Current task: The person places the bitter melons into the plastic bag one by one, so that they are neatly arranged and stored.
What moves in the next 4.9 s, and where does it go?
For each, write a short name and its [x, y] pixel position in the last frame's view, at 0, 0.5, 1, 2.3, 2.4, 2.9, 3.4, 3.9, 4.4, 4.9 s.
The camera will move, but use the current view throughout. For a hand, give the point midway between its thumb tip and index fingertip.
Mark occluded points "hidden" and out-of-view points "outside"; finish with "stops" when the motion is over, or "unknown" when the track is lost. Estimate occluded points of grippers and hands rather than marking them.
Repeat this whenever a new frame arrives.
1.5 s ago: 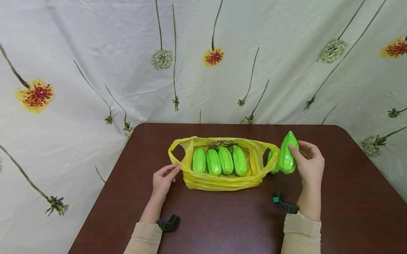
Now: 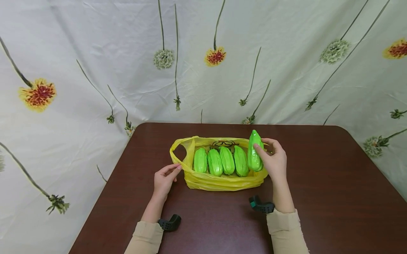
green bitter melon with pointed tip: [255, 151] [250, 154] [249, 157] [251, 158] [251, 158] [251, 159] [251, 159] [251, 159] [248, 158] [248, 158]
right hand: [250, 141] [244, 145] [242, 147] [244, 148] [244, 147] [245, 147] [245, 147] [244, 148] [241, 149] [241, 149]

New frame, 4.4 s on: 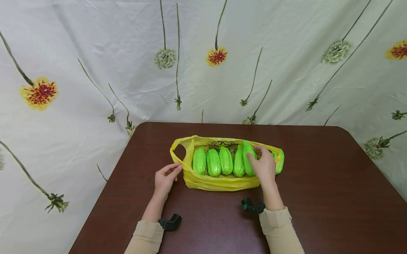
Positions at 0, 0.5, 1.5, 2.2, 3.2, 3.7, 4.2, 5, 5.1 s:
green bitter melon with pointed tip: [249, 158] [248, 158] [248, 157] [242, 155] [235, 157] stops
right hand: [242, 149] [242, 149] [242, 148] [237, 147] [231, 148] [231, 148] [235, 144] [259, 136] [263, 136]

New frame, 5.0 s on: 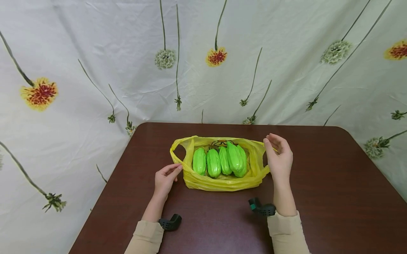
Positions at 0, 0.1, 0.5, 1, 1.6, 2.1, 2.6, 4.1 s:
green bitter melon with rounded ends: [277, 162] [277, 162] [277, 162] [277, 162] [277, 162] [277, 162] [277, 161] [290, 149]
right hand: [259, 136] [263, 136] [279, 137] [284, 143] [278, 152] [274, 158] [273, 159] [286, 147]

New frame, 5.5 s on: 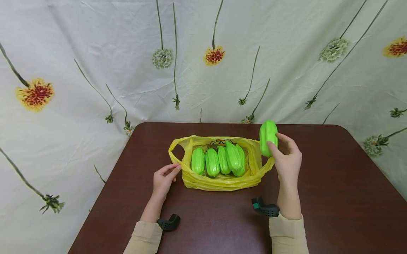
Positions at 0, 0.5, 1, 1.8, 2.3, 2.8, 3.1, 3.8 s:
green bitter melon with rounded ends: [268, 138] [257, 138] [238, 139] [214, 148] [210, 153] [208, 156] stops
right hand: [265, 137] [252, 137] [232, 139] [207, 148] [201, 152] [199, 155] stops

